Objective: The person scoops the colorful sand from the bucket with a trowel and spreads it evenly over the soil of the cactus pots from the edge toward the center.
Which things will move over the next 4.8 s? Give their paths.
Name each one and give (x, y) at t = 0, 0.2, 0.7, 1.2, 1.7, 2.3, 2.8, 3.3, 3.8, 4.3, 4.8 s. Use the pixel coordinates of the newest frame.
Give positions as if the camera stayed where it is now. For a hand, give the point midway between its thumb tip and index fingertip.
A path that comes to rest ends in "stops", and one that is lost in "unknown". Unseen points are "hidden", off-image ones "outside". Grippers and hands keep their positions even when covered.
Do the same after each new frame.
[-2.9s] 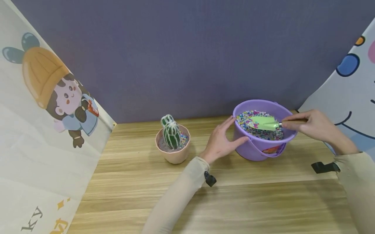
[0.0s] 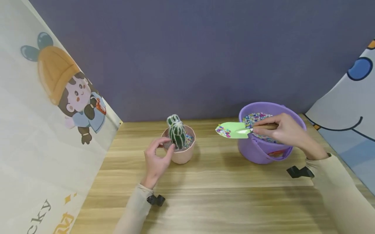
green trowel with wooden handle: (243, 131) (238, 132) (226, 134) (216, 137) (210, 139) (208, 139) stops
left hand: (173, 144) (166, 140) (170, 140) (171, 142) (170, 142) (172, 142) (173, 143) stops
right hand: (256, 130) (251, 131) (237, 132) (227, 134) (219, 137) (216, 136) stops

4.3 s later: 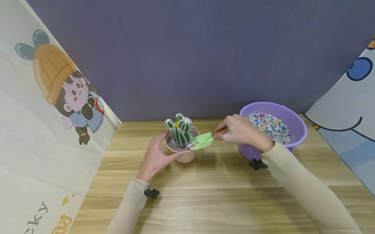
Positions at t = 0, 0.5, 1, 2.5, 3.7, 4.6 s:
green trowel with wooden handle: (208, 140) (207, 140) (208, 141) (210, 140) (216, 136) (229, 130)
left hand: (176, 143) (175, 141) (176, 143) (177, 142) (166, 135) (195, 145)
right hand: (216, 137) (215, 138) (215, 138) (218, 137) (228, 133) (242, 129)

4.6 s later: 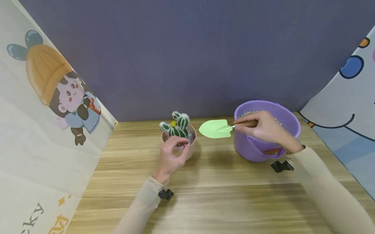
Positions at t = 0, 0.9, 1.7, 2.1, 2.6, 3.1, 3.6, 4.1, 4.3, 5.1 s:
green trowel with wooden handle: (224, 129) (245, 120) (261, 118) (268, 122) (281, 120) (266, 121) (260, 121) (267, 118) stops
left hand: (191, 144) (216, 134) (238, 130) (248, 128) (249, 129) (245, 127) stops
right hand: (237, 127) (259, 120) (276, 118) (282, 122) (294, 119) (276, 121) (272, 121) (280, 119) stops

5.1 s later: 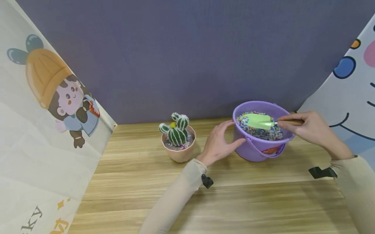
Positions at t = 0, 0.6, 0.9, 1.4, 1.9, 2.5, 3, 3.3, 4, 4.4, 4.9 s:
green trowel with wooden handle: (268, 122) (262, 123) (257, 124) (248, 126) (238, 130) (226, 132) (212, 138) (206, 141) (204, 142) (201, 144) (201, 144)
left hand: (242, 130) (233, 133) (227, 136) (215, 138) (200, 141) (174, 145) (167, 142) (171, 141) (173, 143) stops
right hand: (282, 123) (278, 123) (272, 124) (263, 126) (252, 130) (239, 132) (224, 138) (217, 139) (211, 141) (209, 142) (208, 143)

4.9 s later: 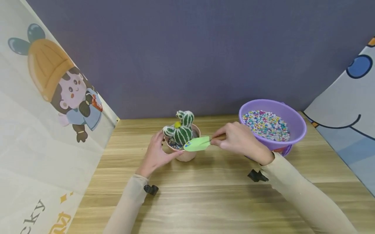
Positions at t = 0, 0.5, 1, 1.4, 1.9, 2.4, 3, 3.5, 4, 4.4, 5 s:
green trowel with wooden handle: (205, 143) (205, 144) (209, 143) (209, 143) (209, 143) (211, 141) (219, 135) (229, 130) (243, 126) (254, 121) (269, 120)
left hand: (177, 141) (180, 140) (180, 141) (180, 141) (177, 140) (173, 136) (182, 136) (193, 134) (213, 133) (223, 129) (241, 128)
right hand: (213, 141) (214, 141) (217, 142) (217, 142) (219, 142) (222, 140) (231, 135) (242, 131) (257, 127) (269, 122) (285, 120)

